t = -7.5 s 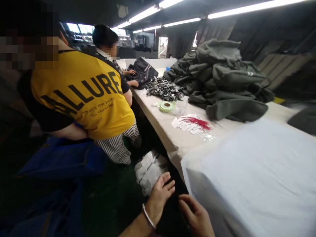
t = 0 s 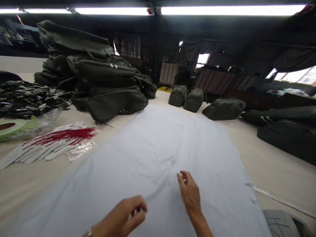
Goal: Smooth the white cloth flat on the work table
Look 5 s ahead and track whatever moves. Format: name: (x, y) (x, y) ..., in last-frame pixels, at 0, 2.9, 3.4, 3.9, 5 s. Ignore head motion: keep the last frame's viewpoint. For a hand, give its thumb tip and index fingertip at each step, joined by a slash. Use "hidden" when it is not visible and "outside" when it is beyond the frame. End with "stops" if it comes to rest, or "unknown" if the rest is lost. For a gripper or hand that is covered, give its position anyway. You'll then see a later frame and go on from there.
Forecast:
white cloth sheet: (156, 172) (156, 150) (156, 151) (165, 166) (159, 180)
right hand: (179, 173)/(180, 172) (186, 123)/(186, 121) (179, 126)/(181, 123) (187, 221)/(184, 197) (179, 193)/(180, 176)

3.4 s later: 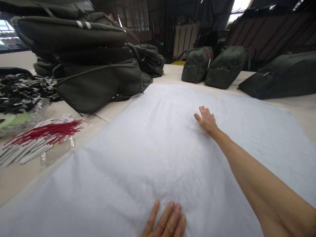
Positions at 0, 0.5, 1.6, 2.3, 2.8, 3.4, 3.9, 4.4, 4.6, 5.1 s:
white cloth sheet: (148, 161) (157, 201) outside (129, 219) outside outside outside outside outside (148, 207)
left hand: (182, 235)/(183, 218) outside unknown
right hand: (194, 114)/(199, 108) outside outside (175, 218)/(181, 191) unknown

